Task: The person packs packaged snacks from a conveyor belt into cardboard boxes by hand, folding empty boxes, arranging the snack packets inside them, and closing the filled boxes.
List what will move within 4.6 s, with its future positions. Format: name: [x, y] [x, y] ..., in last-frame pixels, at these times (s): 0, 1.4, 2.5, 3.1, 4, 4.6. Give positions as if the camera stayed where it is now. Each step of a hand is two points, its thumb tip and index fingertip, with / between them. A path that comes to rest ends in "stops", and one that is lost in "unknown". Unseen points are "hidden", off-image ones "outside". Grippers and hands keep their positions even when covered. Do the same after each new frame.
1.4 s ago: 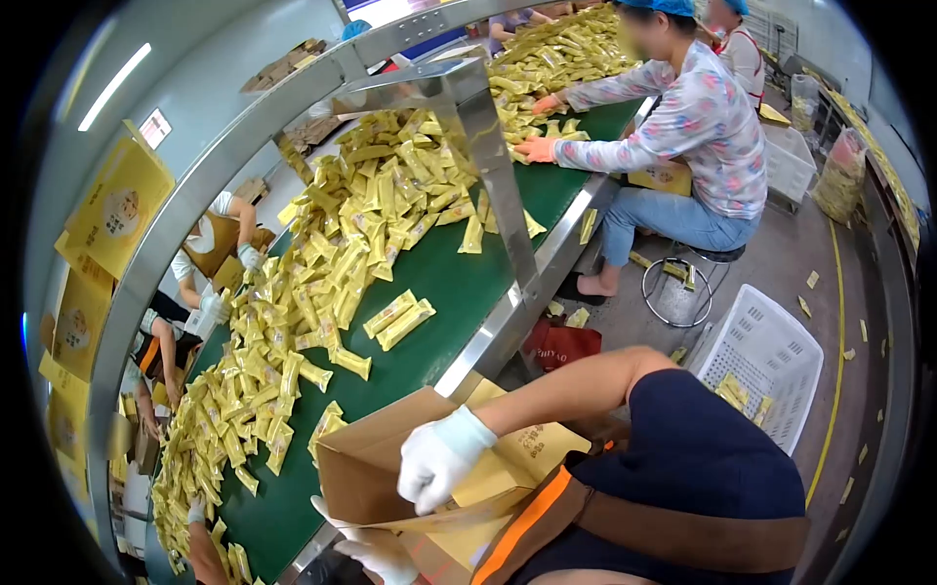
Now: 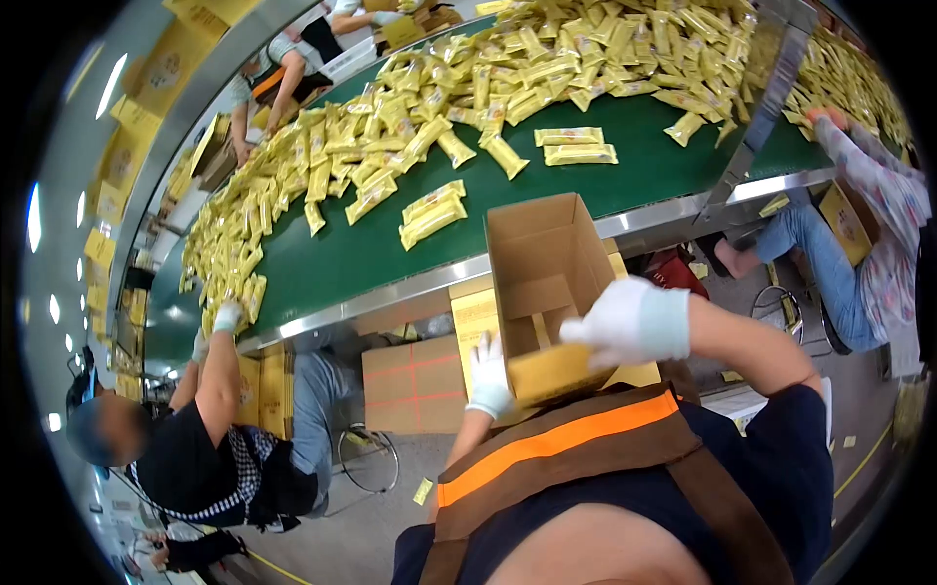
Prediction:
yellow cardboard box: [548, 300] [532, 326] stops
bunch of yellow snack packets: hidden hidden [453, 225] [405, 218] [448, 231] [459, 196]
left hand: [507, 363]/[505, 337] [418, 186]/[410, 179] [457, 244]/[441, 219] [423, 229]/[408, 210] [444, 243]/[434, 221] [460, 216]/[451, 179]
right hand: [598, 358]/[582, 333] [507, 85]/[519, 66] [536, 116]/[528, 104] [603, 176]/[600, 149] [584, 191]/[579, 163] [564, 159]/[562, 137]

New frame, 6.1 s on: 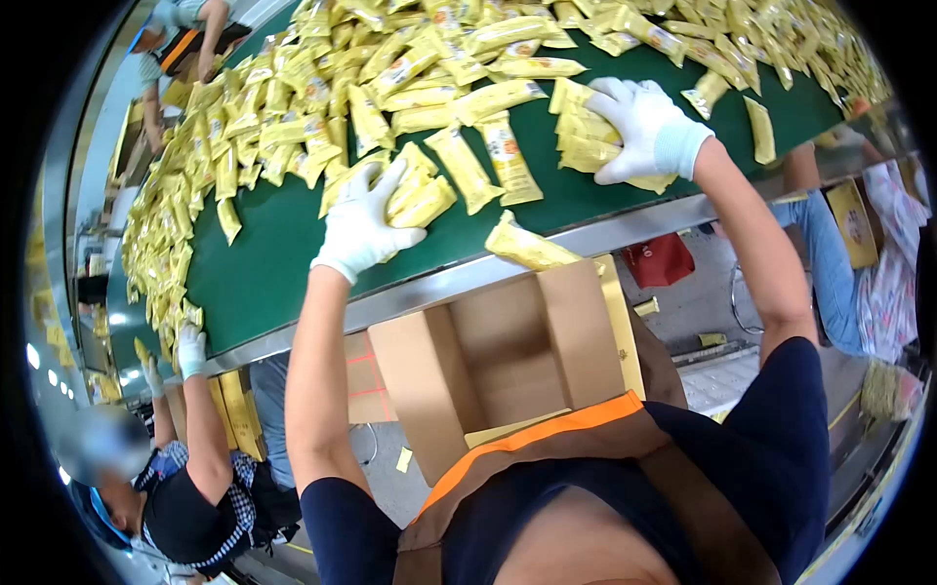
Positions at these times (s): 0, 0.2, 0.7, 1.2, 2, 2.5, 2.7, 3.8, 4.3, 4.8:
bunch of yellow snack packets: [398, 193] [407, 194] [306, 337] [508, 338] [493, 326] stops
bunch of yellow snack packets: [597, 136] [595, 157] [515, 393] [503, 411] [514, 389] stops
bunch of yellow snack packets: hidden hidden hidden hidden [362, 173] [478, 157] [453, 184] [454, 187] [526, 125] [464, 184]
bunch of yellow snack packets: hidden hidden hidden hidden hidden hidden [520, 75] [582, 153] [534, 54] [559, 121]
left hand: [417, 236]/[397, 162] [424, 240]/[406, 161] [287, 426]/[324, 299] [508, 372]/[526, 317] [377, 217]/[359, 176] [459, 172]/[473, 125] [421, 207]/[436, 169] [449, 228]/[440, 151] [521, 166]/[519, 108] [457, 235]/[453, 143]
right hand: [607, 173]/[594, 106] [603, 191]/[590, 128] [560, 424]/[486, 357] [512, 428]/[485, 409] [534, 262]/[497, 219] [457, 100]/[453, 84] [515, 103]/[506, 74] [583, 180]/[587, 134] [525, 49]/[527, 27] [575, 156]/[560, 101]

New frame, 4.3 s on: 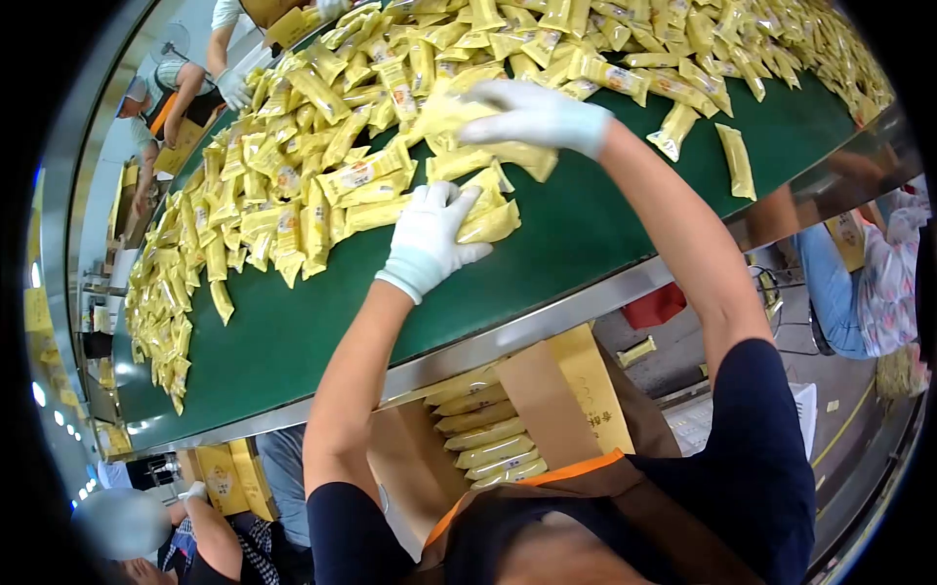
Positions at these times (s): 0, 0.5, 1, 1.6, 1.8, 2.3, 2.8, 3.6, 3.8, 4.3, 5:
bunch of yellow snack packets: [480, 209] [424, 280] [409, 229] [419, 259] [323, 348] [463, 456] [483, 427] [454, 415] stops
bunch of yellow snack packets: [483, 129] [519, 193] [488, 139] [562, 211] [553, 330] [485, 498] [489, 494] [490, 461] stops
bunch of yellow snack packets: hidden hidden hidden hidden hidden hidden hidden [326, 205] [351, 263] [385, 330] [348, 288]
bunch of yellow snack packets: hidden hidden hidden hidden hidden hidden hidden [364, 217] [432, 267] [458, 267] [503, 262]
left hand: [482, 250]/[474, 189] [424, 327]/[410, 238] [418, 274]/[399, 200] [429, 287]/[406, 208] [336, 352]/[312, 298] [474, 483]/[479, 409] [495, 443]/[499, 392] [342, 229]/[316, 197] [344, 295]/[337, 255] [384, 349]/[365, 312] [353, 315]/[331, 277]
right hand: [461, 138]/[470, 102] [534, 233]/[513, 177] [481, 170]/[476, 114] [563, 250]/[541, 179] [536, 438]/[475, 341] [494, 516]/[456, 501] [509, 513]/[481, 501] [386, 226]/[376, 193] [452, 274]/[437, 244] [467, 287]/[463, 255] [522, 285]/[496, 241]

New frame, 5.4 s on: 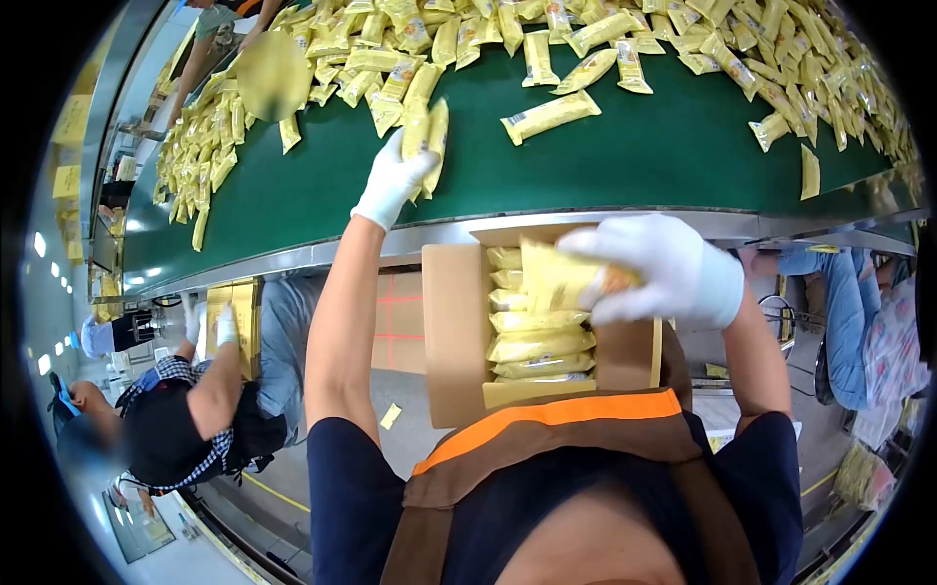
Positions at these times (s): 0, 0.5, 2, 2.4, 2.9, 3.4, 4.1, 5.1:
yellow cardboard box: [537, 314] [537, 314] [521, 329] [532, 291] hidden hidden hidden hidden
yellow cardboard box: hidden hidden hidden [555, 312] [555, 312] [555, 312] [548, 322] [553, 332]
bunch of yellow snack packets: [425, 146] [485, 207] [522, 308] [522, 308] hidden hidden hidden hidden
bunch of yellow snack packets: [571, 278] [514, 348] [512, 356] [512, 356] hidden hidden hidden hidden
left hand: [434, 152]/[423, 123] [496, 269]/[508, 204] [412, 309]/[393, 275] [433, 334]/[422, 308] [465, 326]/[449, 295] [468, 317]/[437, 282] [428, 347]/[423, 317] [452, 468]/[518, 403]
right hand: [599, 315]/[574, 249] [530, 377]/[500, 340] [593, 345]/[588, 339] [645, 437]/[661, 441] unknown

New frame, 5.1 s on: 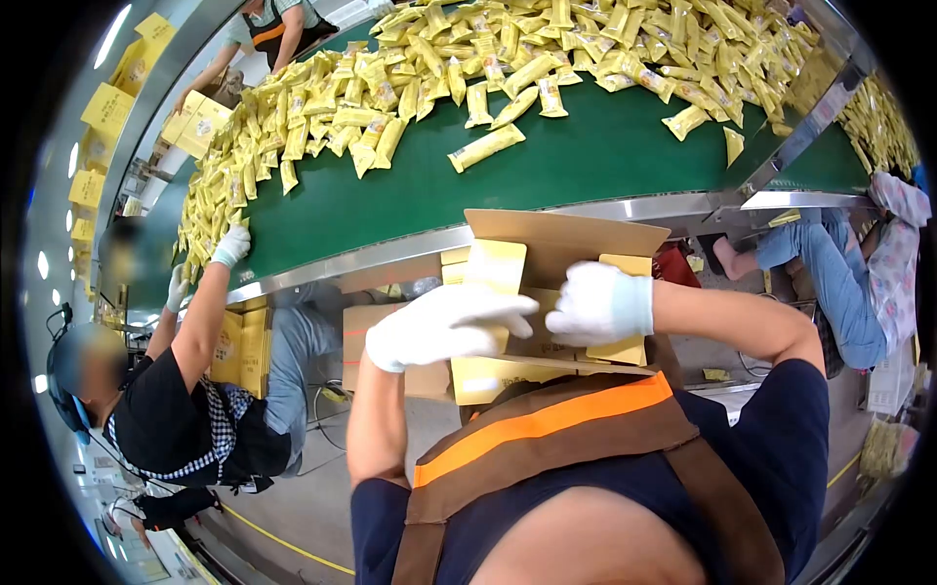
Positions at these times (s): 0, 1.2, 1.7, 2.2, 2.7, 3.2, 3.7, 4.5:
yellow cardboard box: [549, 304] [544, 300] [551, 303] [538, 281] stops
bunch of yellow snack packets: hidden hidden hidden hidden hidden hidden [611, 171] [583, 162]
left hand: [473, 352]/[524, 305] [464, 320]/[459, 294] [502, 307]/[496, 262] [484, 280]/[443, 241] [392, 142]/[378, 137] [452, 135]/[435, 118] [454, 125]/[449, 113] [476, 201]/[485, 161]
right hand: [564, 336]/[577, 321] [562, 389]/[565, 377] [598, 313]/[611, 260] [623, 227]/[627, 197] [578, 69]/[595, 62] [558, 57]/[565, 42] [528, 80]/[530, 64] [593, 168]/[600, 152]

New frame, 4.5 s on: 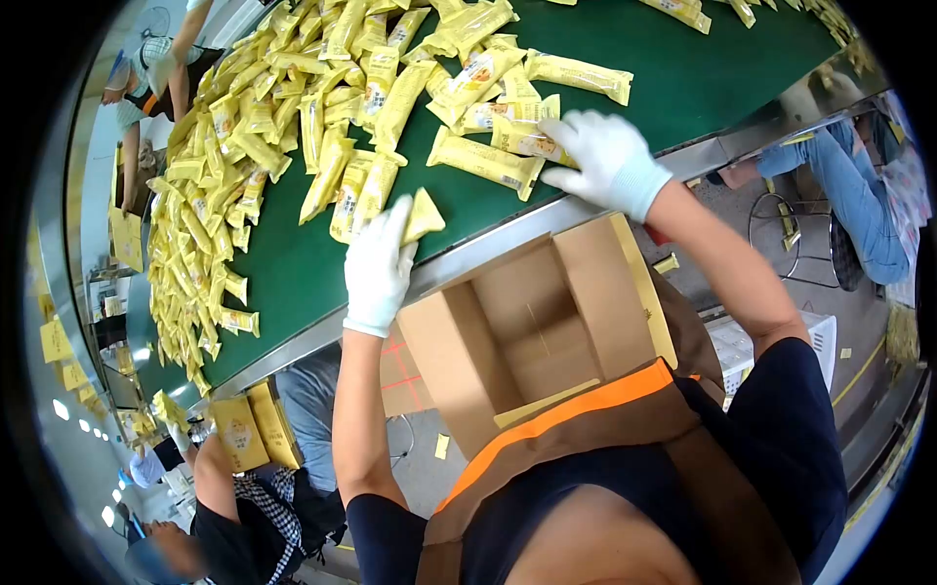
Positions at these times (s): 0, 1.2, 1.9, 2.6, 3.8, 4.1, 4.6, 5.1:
bunch of yellow snack packets: [419, 218] [398, 213] [395, 218] [383, 235] [358, 217] [362, 223] [333, 218] [334, 231]
bunch of yellow snack packets: [534, 140] [597, 163] [498, 145] [416, 139] [517, 80] [507, 109] [427, 139] [492, 68]
left hand: [411, 245]/[402, 193] [406, 231]/[391, 182] [378, 241]/[370, 199] [407, 266]/[366, 213] [389, 242]/[340, 204] [397, 244]/[346, 199] [360, 240]/[308, 191] [363, 249]/[317, 199]
right hand: [551, 151]/[554, 123] [644, 180]/[638, 163] [592, 140]/[594, 125] [417, 159]/[429, 131] [491, 86]/[519, 67] [530, 147]/[505, 94] [421, 175]/[432, 126] [462, 72]/[475, 61]

